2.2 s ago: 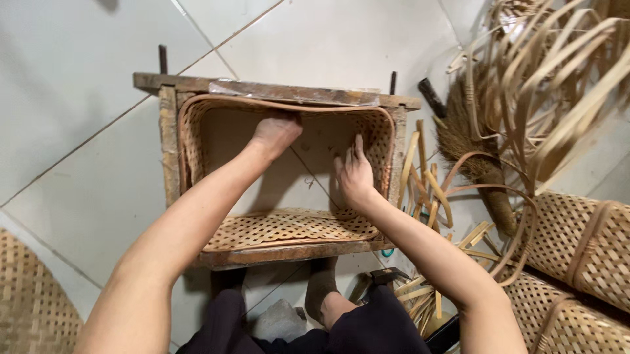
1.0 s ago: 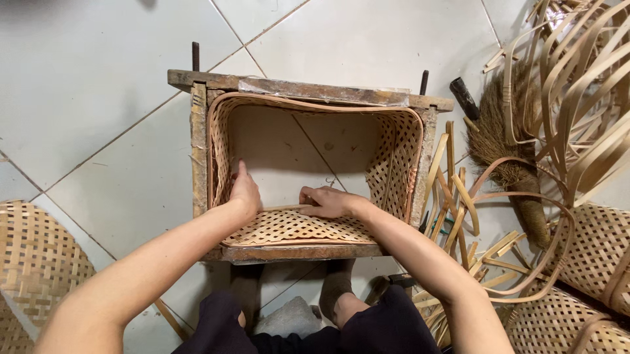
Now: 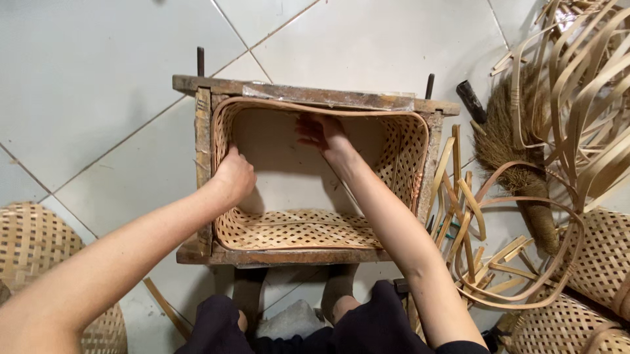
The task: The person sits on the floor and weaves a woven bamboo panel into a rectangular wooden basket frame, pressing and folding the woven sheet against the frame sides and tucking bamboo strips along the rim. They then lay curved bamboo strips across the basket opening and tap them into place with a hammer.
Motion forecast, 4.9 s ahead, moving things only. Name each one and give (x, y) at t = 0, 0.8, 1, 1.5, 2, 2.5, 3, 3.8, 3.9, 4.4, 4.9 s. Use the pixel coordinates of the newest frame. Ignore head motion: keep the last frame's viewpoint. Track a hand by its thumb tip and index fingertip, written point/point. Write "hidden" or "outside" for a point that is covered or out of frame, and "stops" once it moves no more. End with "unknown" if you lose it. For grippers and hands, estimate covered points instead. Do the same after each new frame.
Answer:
pale bamboo rim hoop: hidden hidden hidden hidden hidden hidden hidden outside outside outside (351, 135)
left hand: (243, 189)/(236, 181) (245, 182)/(239, 178) (244, 185)/(235, 177) (261, 178)/(255, 174) (317, 110)/(323, 89) (309, 259)/(307, 243) (306, 259)/(299, 252) (279, 269)/(284, 252) (276, 269)/(283, 250) (291, 272)/(296, 244) (246, 184)/(245, 149)
right hand: (302, 96)/(285, 101) (309, 111)/(299, 109) (311, 115)/(298, 116) (305, 105)/(300, 115) (347, 113)/(345, 76) (325, 260)/(323, 244) (318, 260)/(319, 250) (600, 175)/(609, 170) (588, 176)/(615, 178) (602, 178)/(609, 175) (432, 231)/(420, 218)

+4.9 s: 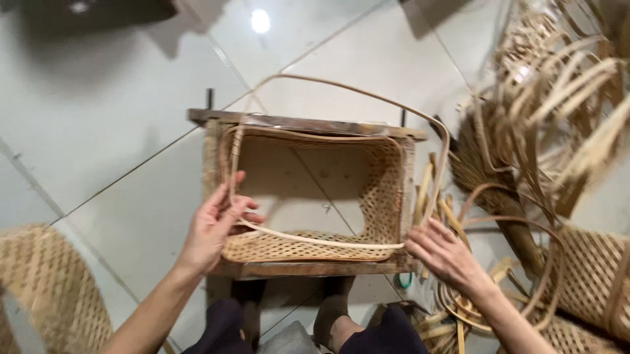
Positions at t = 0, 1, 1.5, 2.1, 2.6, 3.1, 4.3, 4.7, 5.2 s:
pale bamboo rim hoop: (337, 162) (331, 184) (325, 181) (318, 186) (317, 182) (318, 181) (321, 179) (321, 177) (312, 181)
left hand: (243, 204)/(243, 174) (253, 266)/(244, 242) (252, 272)/(239, 252) (248, 277)/(240, 261) (245, 280)/(239, 264) (256, 277)/(241, 251) (260, 268)/(242, 243) (251, 260)/(245, 239) (254, 272)/(240, 243)
right hand: (417, 251)/(404, 238) (317, 256)/(285, 244) (300, 258)/(283, 249) (418, 163)/(429, 160) (411, 146)/(415, 149) (400, 162)/(411, 160) (390, 257)/(383, 233) (391, 253)/(385, 234) (390, 256)/(384, 240)

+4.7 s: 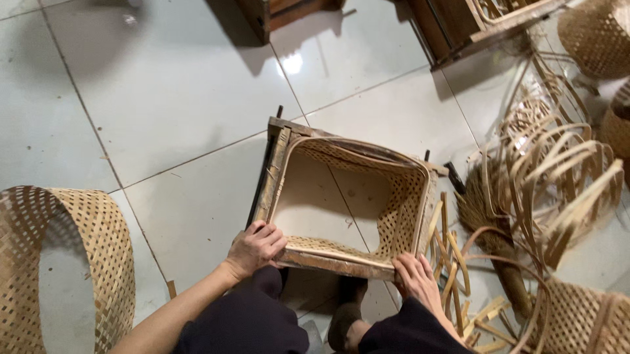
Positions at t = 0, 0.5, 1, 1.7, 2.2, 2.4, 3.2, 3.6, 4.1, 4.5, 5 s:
pale bamboo rim hoop: (349, 201) (343, 202) (344, 202) (347, 210) (345, 211) (342, 219) (346, 220) (344, 219) (343, 224) stops
left hand: (281, 261)/(280, 241) (283, 271)/(275, 244) (283, 273)/(277, 247) (287, 275)/(282, 255) (285, 284)/(282, 260) (275, 288)/(276, 263) (268, 265)/(273, 258) (281, 198)/(270, 193) (279, 181)/(261, 174) (279, 183)/(258, 175) (359, 198)/(372, 181)
right hand: (399, 279)/(396, 260) (398, 281)/(395, 265) (396, 283)/(395, 268) (398, 291)/(400, 276) (386, 305)/(404, 290) (378, 309)/(396, 286) (367, 170)/(367, 163) (364, 179)/(365, 173) (360, 198)/(361, 193) (360, 204)/(361, 200) (360, 214)/(364, 201)

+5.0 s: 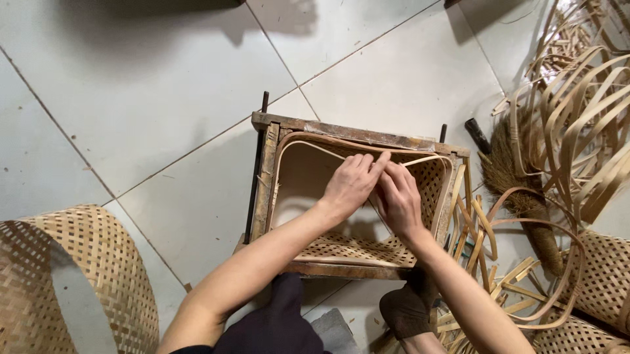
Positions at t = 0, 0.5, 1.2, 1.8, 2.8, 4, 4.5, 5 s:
pale bamboo rim hoop: (356, 205) (360, 205) (362, 203) (348, 208) (345, 203) (337, 207) (345, 205) (337, 207)
left hand: (369, 172)/(384, 151) (371, 178)/(372, 174) (379, 173)/(380, 171) (371, 172)/(375, 166) (370, 165)/(378, 159) (368, 173)/(364, 177) (370, 171)/(364, 169) (363, 173)/(358, 170)
right hand: (373, 190)/(376, 176) (267, 187)/(277, 167) (276, 187)/(279, 171) (358, 215)/(358, 206) (435, 220)/(446, 213) (436, 204)/(440, 206) (482, 235)/(492, 228) (422, 283)/(412, 263)

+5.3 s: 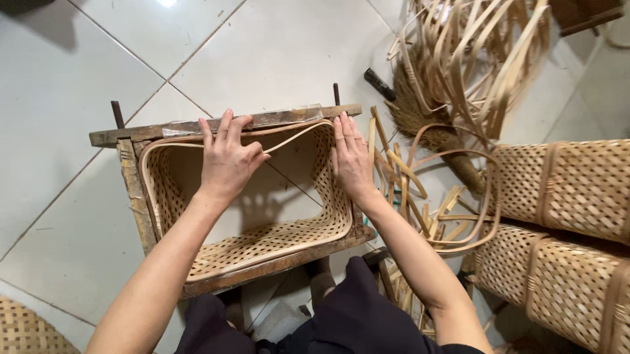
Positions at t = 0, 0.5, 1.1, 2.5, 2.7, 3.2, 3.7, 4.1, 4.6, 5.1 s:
pale bamboo rim hoop: (248, 200) (252, 196) (263, 194) (260, 186) (263, 184) (252, 188) (240, 203) (231, 207) (237, 209) (229, 210)
dark-bladed knife with wooden handle: hidden hidden hidden hidden hidden hidden (376, 285) (376, 285) (359, 304) (367, 306)
left hand: (265, 158)/(251, 158) (275, 152)/(256, 111) (288, 146)/(255, 114) (152, 169)/(136, 171) (153, 167)/(134, 170) (165, 167)/(135, 145) (279, 194)/(277, 184) (320, 165)/(301, 157) (319, 172)/(306, 158) (319, 170)/(307, 158)
right hand: (337, 151)/(340, 120) (285, 226)/(282, 214) (249, 265)/(252, 255) (239, 141)/(238, 136) (243, 147)/(242, 142) (296, 140)/(295, 125) (354, 202)/(357, 192) (377, 250)/(380, 245) (340, 293)/(344, 293) (342, 296)/(362, 282)

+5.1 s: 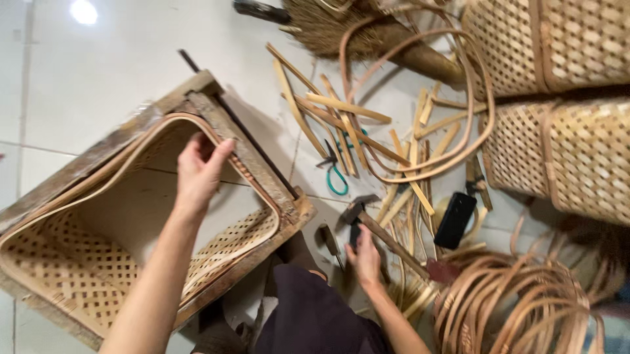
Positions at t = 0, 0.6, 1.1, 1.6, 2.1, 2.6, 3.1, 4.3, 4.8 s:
pale bamboo rim hoop: (143, 236) (149, 225) (151, 222) (159, 218) (164, 214) (165, 214) (163, 215) (154, 223) (150, 224)
dark-bladed knife with wooden handle: (360, 256) (323, 216) (261, 195) (261, 198) (273, 192) (281, 177) (280, 183) (298, 227) (308, 201)
left hand: (230, 142)/(219, 132) (240, 124)/(234, 129) (245, 121)/(237, 127) (245, 116)/(236, 123) (248, 112)/(240, 116) (243, 116)/(237, 111) (241, 122)/(223, 114) (276, 164)/(229, 116) (271, 171)/(230, 120)
right hand: (346, 245)/(361, 224) (327, 205)/(329, 198) (275, 163)/(281, 153) (267, 155)/(269, 149) (273, 150)/(281, 144) (270, 142)/(271, 147) (274, 158)/(278, 155) (289, 185)/(296, 180) (290, 184)/(299, 190)

